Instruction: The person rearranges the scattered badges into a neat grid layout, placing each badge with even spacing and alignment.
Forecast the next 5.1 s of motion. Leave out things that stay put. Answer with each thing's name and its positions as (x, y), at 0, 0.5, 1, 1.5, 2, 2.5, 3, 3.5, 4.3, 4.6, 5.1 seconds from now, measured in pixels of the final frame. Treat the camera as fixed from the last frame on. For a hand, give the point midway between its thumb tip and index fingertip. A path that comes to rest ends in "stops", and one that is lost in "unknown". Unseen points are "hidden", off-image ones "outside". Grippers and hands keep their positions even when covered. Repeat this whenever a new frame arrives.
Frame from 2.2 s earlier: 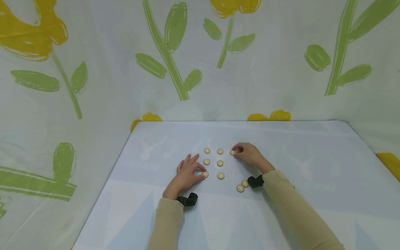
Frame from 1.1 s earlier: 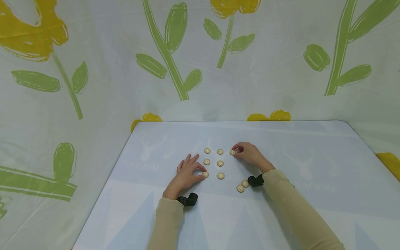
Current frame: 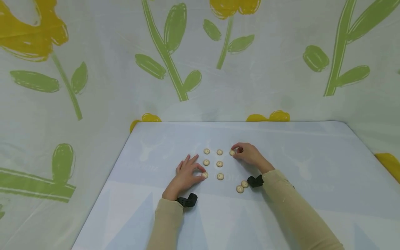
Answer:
right hand: (232, 153) (234, 151) (237, 154) (239, 167) (243, 175) (244, 179) (243, 184) stops

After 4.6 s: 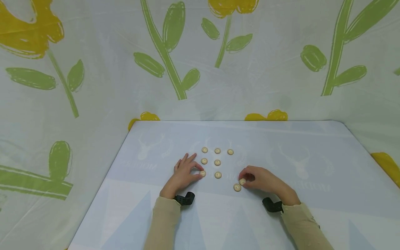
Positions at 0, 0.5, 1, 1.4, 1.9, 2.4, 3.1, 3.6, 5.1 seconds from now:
round cream badge: (242, 181) (242, 181) (241, 179) (241, 177) (241, 172) (239, 168) (235, 165) (232, 164) (231, 164)
right hand: (241, 184) (241, 184) (240, 181) (241, 178) (240, 174) (239, 170) (235, 167) (232, 166) (230, 166)

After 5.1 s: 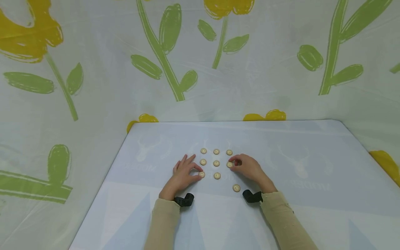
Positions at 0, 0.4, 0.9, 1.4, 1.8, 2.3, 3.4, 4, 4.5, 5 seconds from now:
right hand: (230, 166) (229, 166) (229, 165) (229, 166) (230, 166) (230, 165) (234, 160) (233, 169) (239, 179) (242, 184)

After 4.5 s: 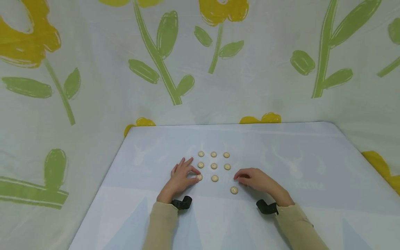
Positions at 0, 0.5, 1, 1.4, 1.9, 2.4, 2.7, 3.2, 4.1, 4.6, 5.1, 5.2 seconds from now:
round cream badge: (234, 190) (234, 190) (234, 190) (234, 190) (234, 190) (233, 189) (233, 188) (233, 187) (234, 178) (231, 178) stops
right hand: (236, 181) (238, 186) (236, 191) (234, 191) (233, 191) (231, 192) (231, 192) (232, 190) (233, 180) (231, 179) stops

